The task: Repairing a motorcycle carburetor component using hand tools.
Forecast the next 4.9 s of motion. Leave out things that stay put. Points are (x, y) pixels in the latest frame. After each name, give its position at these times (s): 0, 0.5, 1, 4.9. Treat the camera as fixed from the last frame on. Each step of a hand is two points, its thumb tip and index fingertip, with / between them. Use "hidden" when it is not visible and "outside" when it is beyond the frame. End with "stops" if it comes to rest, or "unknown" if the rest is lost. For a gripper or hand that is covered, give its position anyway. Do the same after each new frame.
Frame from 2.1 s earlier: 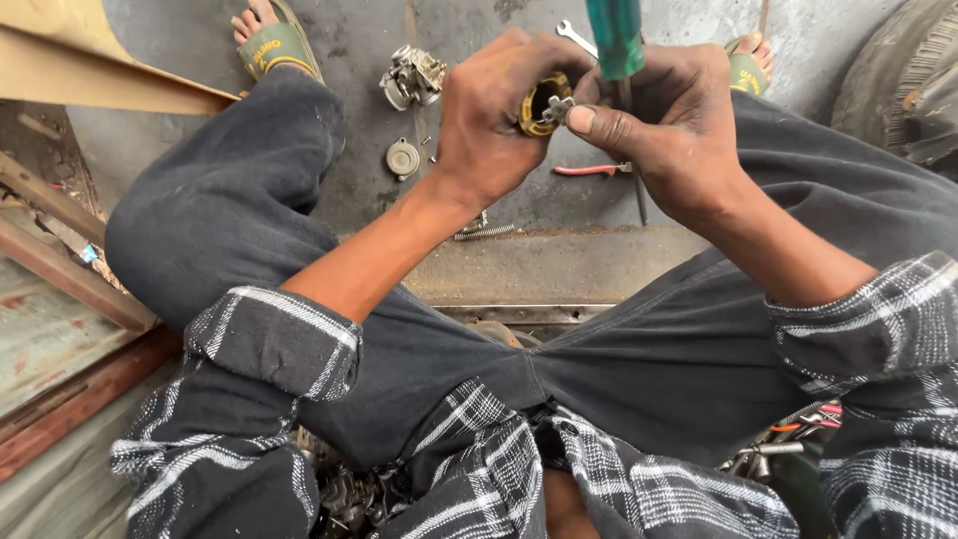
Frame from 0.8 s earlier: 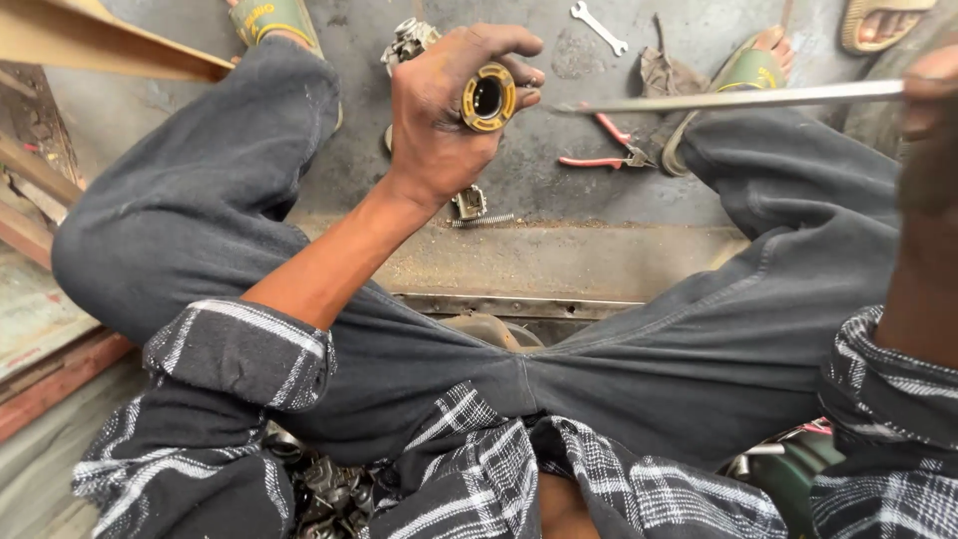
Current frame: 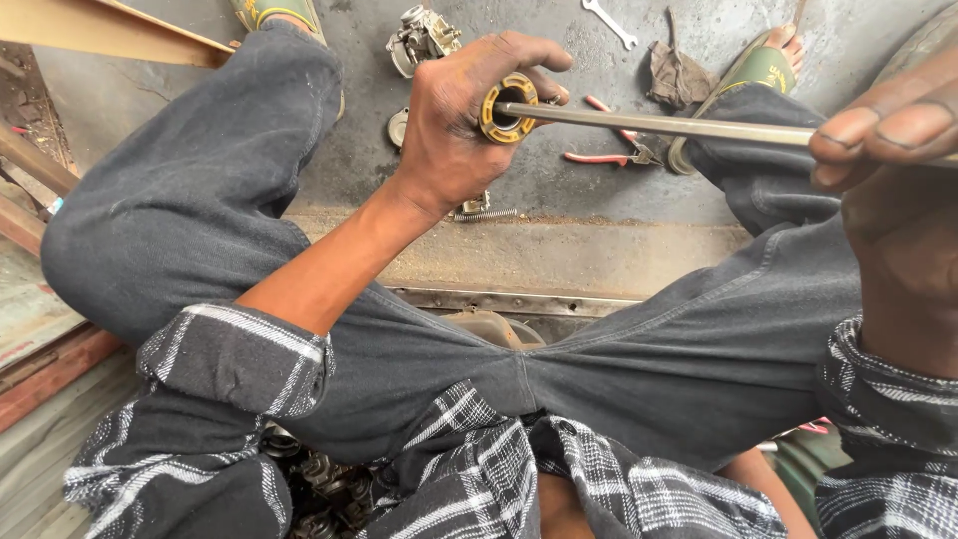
carburetor slide with yellow ring: (509, 108) (516, 118) (503, 96) outside
long green-handled screwdriver: (778, 135) (783, 156) (766, 181) (583, 124)
small metal retainer clip: hidden (513, 123) (506, 101) hidden
left hand: (548, 102)/(562, 59) (532, 95)/(562, 61) (555, 84)/(550, 43) outside
right hand: outside/(889, 133) (924, 190)/(894, 164) (900, 184)/(851, 178) outside

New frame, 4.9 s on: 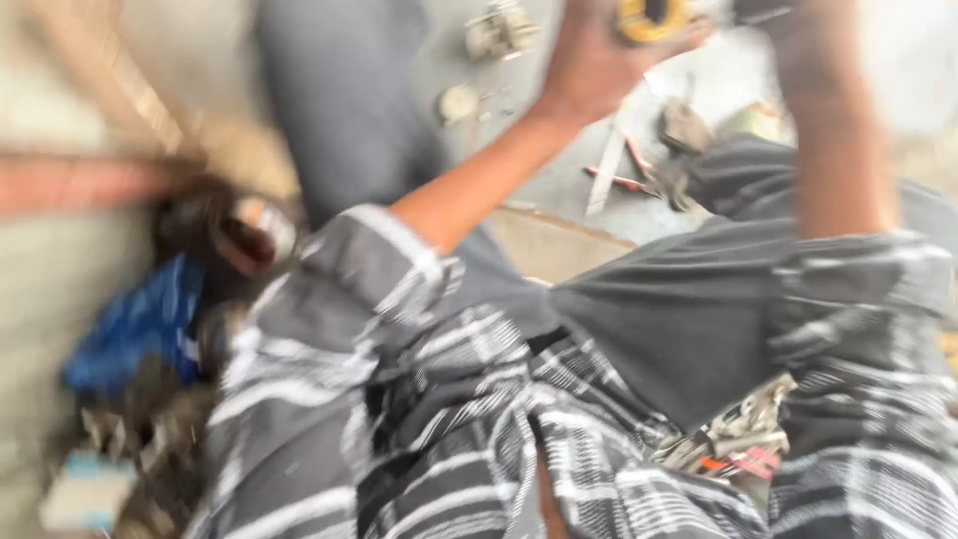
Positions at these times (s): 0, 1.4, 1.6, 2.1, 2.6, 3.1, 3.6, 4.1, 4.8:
carburetor slide with yellow ring: (651, 15) (605, 60) (605, 69) (611, 69) (611, 72) (611, 72) (611, 67) (612, 69) (614, 58)
long green-handled screwdriver: (615, 142) hidden (677, 314) (671, 289) (695, 271) (689, 239) (659, 278) (627, 302) (620, 316)
left hand: (687, 46)/(669, 20) (633, 90)/(674, 26) (634, 96)/(675, 33) (639, 94)/(683, 37) (638, 96)/(682, 42) (635, 88)/(676, 47) (639, 88)/(677, 42) (644, 92)/(675, 48) (648, 90)/(678, 44)

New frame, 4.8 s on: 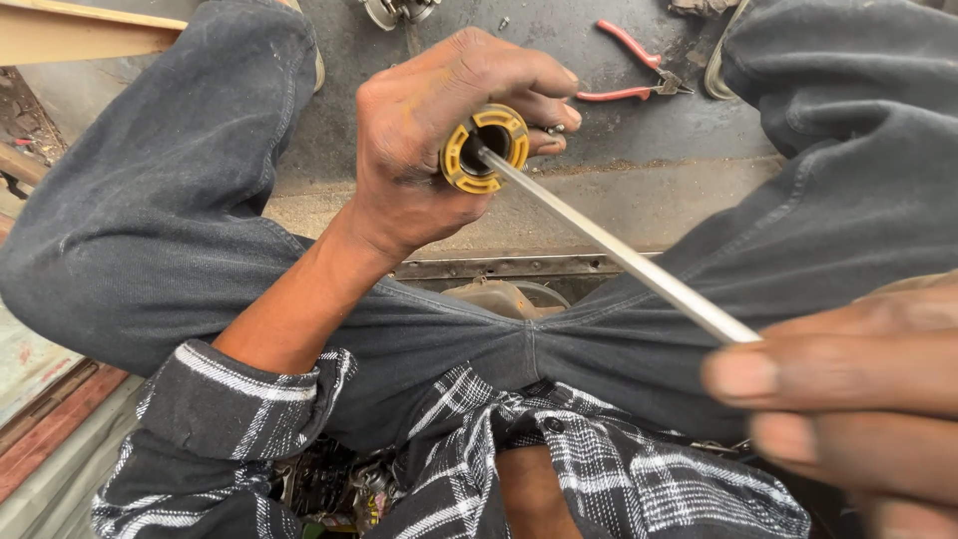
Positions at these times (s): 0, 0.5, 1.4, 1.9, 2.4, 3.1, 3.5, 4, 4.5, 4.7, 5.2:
long green-handled screwdriver: (696, 305) (698, 219) (692, 237) (716, 262) (698, 277) (707, 269) (688, 291) (686, 288) (681, 284) (681, 280) (694, 300)
left hand: (568, 141)/(567, 89) (555, 121)/(553, 69) (540, 151)/(549, 89) (545, 157)/(557, 91) (548, 158)/(561, 95) (546, 144)/(557, 85) (548, 145)/(547, 104) (538, 136)/(542, 88) (545, 132)/(541, 84) (543, 137)/(539, 80) (556, 131)/(546, 76)
right hand: (836, 405)/(786, 377) (924, 302)/(808, 317) (916, 333)/(830, 325) (849, 349)/(830, 350) (819, 341)/(754, 342) (822, 323)/(785, 303) (796, 362)/(738, 336) (799, 369)/(739, 333) (818, 355)/(748, 325) (829, 345)/(754, 324) (802, 394)/(769, 361)

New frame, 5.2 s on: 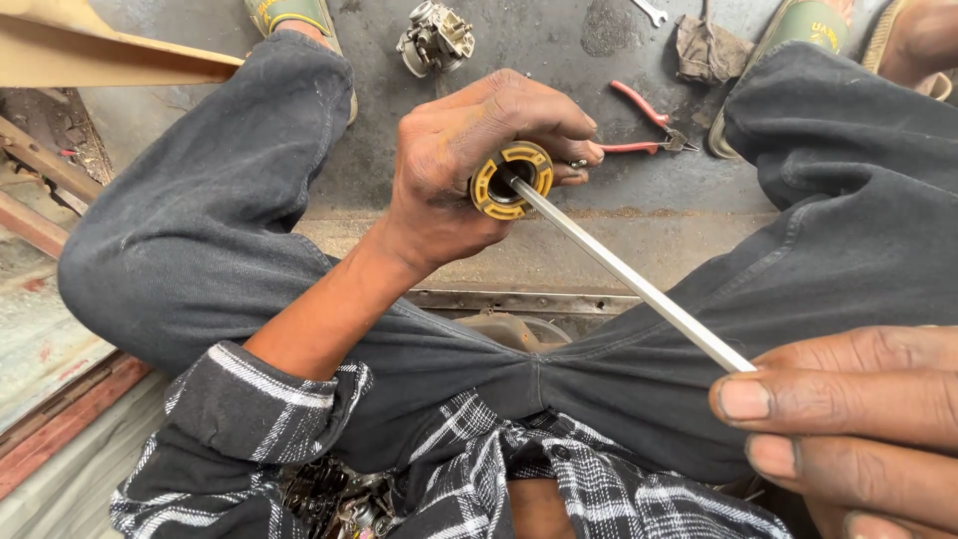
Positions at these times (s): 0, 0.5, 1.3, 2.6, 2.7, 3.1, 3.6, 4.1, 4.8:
carburetor slide with yellow ring: (510, 180) (513, 188) (510, 185) (518, 194) (518, 195) (518, 195) (518, 203) (515, 195) (510, 188)
long green-handled screwdriver: (704, 335) (709, 344) (702, 335) (707, 336) (713, 339) (711, 334) (713, 347) (736, 307) (720, 329)
left hand: (587, 173)/(584, 126) (582, 176)/(584, 133) (585, 180)/(585, 135) (595, 184)/(598, 142) (595, 186)/(598, 144) (595, 185)/(599, 147) (591, 195)/(594, 159) (591, 192)/(590, 155) (593, 181)/(592, 143)
right hand: (808, 436)/(776, 400) (797, 445)/(769, 404) (825, 433)/(773, 405) (821, 435)/(773, 390) (825, 440)/(780, 397) (821, 440)/(781, 398) (809, 440)/(768, 404) (830, 407)/(815, 395) (835, 437)/(792, 396)

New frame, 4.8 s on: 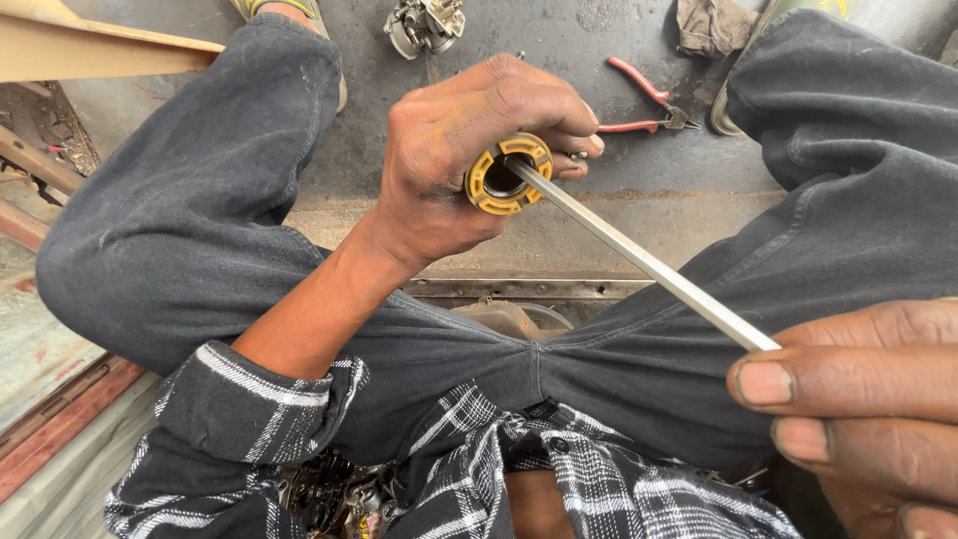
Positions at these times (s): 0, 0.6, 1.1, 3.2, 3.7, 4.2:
carburetor slide with yellow ring: (507, 174) (522, 177) (525, 163) (522, 179) (520, 175) (533, 188)
long green-handled screwdriver: (721, 316) (733, 329) (746, 332) hidden (777, 322) (801, 117)
left hand: (593, 166)/(593, 125) (597, 171)/(597, 131) (589, 155)/(589, 116) (586, 179)/(588, 141) (588, 177)/(587, 142) (586, 188)/(613, 147)
right hand: (838, 422)/(794, 383) (833, 436)/(793, 403) (838, 427)/(808, 398) unknown

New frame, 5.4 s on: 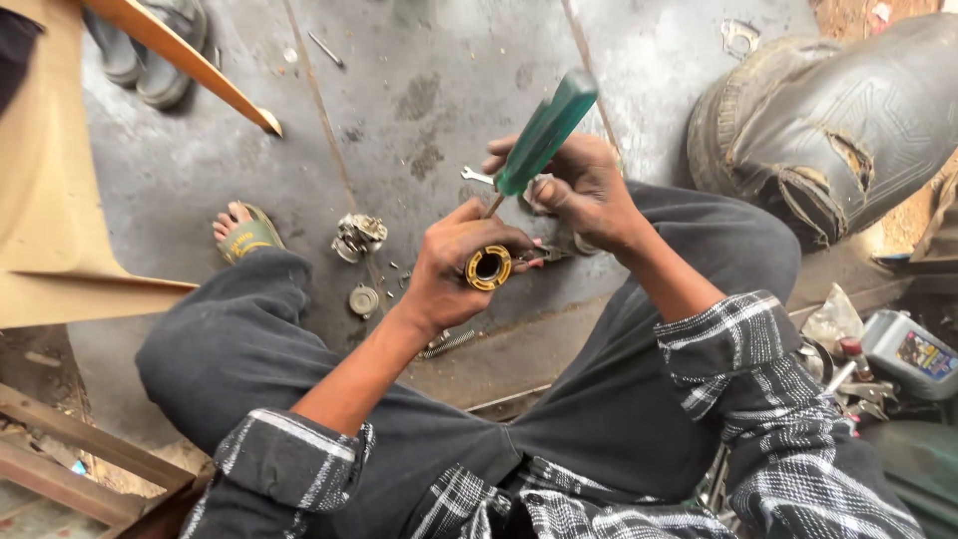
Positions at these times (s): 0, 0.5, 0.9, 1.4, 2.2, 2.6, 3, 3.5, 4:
carburetor slide with yellow ring: (488, 268) (487, 272) (447, 252) (438, 247) (399, 210) (421, 214) (419, 215) (400, 209) (408, 197)
long green-handled screwdriver: (506, 183) (481, 221) (431, 209) (417, 207) (376, 181) (398, 179) (395, 187) (371, 197) (384, 193)
red-handled cutting pliers: (536, 259) (536, 259) (536, 259) (536, 259) (536, 259) (535, 261) (526, 235) (499, 108) (472, 181)
left hand: (529, 268)/(529, 247) (525, 272)/(520, 254) (491, 248)/(481, 232) (482, 243)/(471, 225) (434, 196)/(421, 185) (454, 201)/(441, 187) (451, 207)/(441, 193) (434, 197)/(423, 185) (432, 193)/(422, 176)
right hand: (531, 211)/(491, 166) (512, 204)/(494, 172) (506, 167)/(494, 145) (513, 185)/(508, 174) (553, 247)/(550, 212) (545, 275)/(525, 225) (520, 238)/(519, 223) (516, 121)/(507, 21) (505, 219)/(498, 55)

